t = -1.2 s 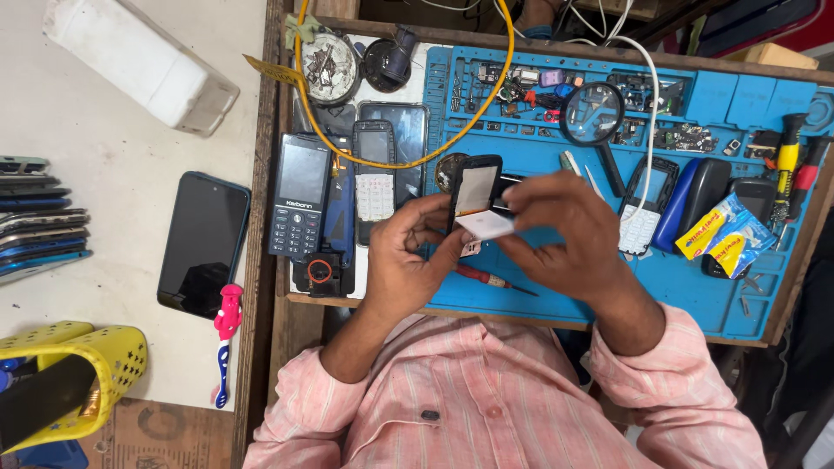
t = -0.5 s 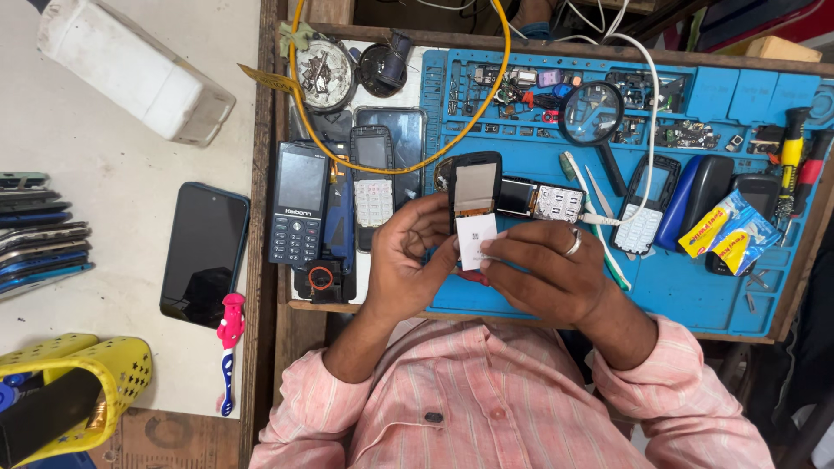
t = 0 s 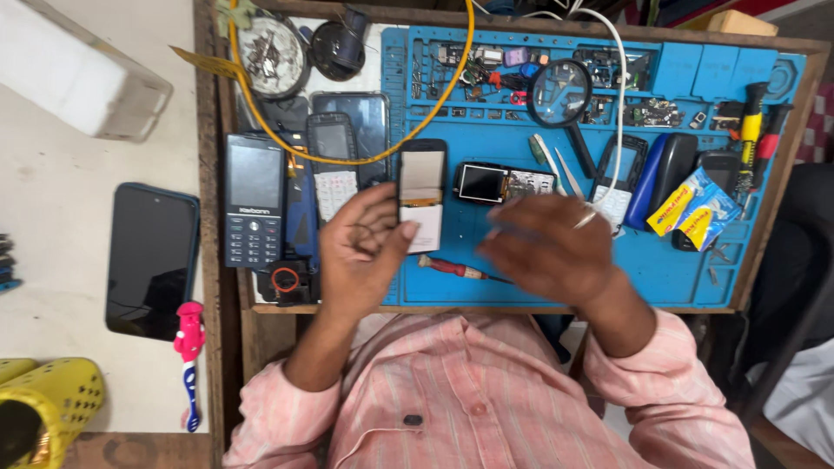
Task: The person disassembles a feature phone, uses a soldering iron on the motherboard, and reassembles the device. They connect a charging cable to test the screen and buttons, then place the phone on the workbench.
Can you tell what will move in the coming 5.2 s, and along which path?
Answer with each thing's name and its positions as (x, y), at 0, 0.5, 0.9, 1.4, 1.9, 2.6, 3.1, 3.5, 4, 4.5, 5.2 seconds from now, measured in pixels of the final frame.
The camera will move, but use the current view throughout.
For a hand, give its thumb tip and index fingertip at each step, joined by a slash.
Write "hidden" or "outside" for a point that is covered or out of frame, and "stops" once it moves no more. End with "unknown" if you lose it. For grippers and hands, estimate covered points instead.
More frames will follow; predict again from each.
black phone housing with white flap: (421, 198) (424, 209) (447, 205) (457, 199) (461, 198) (486, 208) (490, 213) (491, 210) (469, 213) (444, 142) (475, 93)
feature phone motherboard with screen: (506, 185) (502, 190) (547, 176) (539, 161) (516, 174) (495, 157) stops
left hand: (412, 225)/(398, 184) (412, 236)/(400, 189) (434, 231)/(425, 185) (448, 229)/(437, 182) (452, 226)/(440, 178) (474, 239)/(467, 188) (476, 239)/(472, 189) (478, 232)/(474, 181) (478, 247)/(452, 233) (434, 141)/(445, 99) (487, 118)/(464, 104)
right hand: (481, 248)/(488, 234) (512, 215)/(520, 173) (538, 198)/(577, 162) (533, 189)/(566, 142) (516, 198)/(528, 158) (498, 215)/(506, 201) (505, 213)/(512, 200) (526, 208)/(538, 160) (532, 224)/(545, 181) (592, 217)/(601, 208) (553, 208)/(567, 179)

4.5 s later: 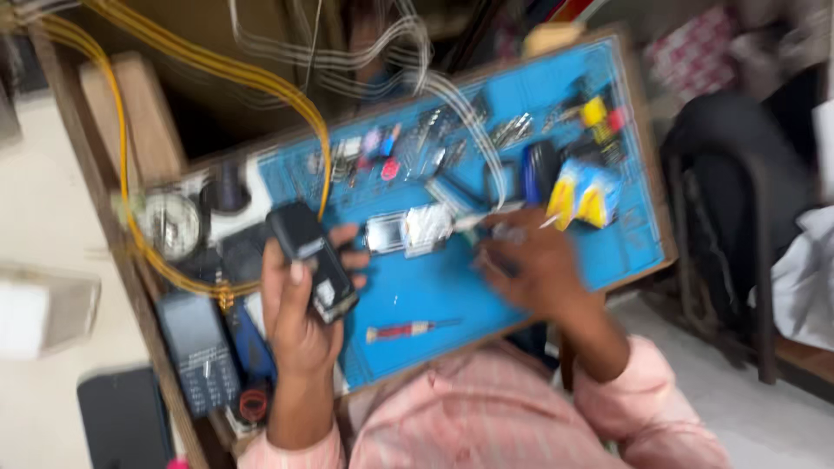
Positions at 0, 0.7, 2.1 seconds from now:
black phone housing with white flap: (313, 258) (324, 212) (257, 302)
left hand: (295, 265)/(307, 224) (343, 224)/(321, 222) (275, 322)/(224, 282)
right hand: (486, 253)/(486, 245) (453, 259)/(448, 233) (425, 281)/(416, 259)

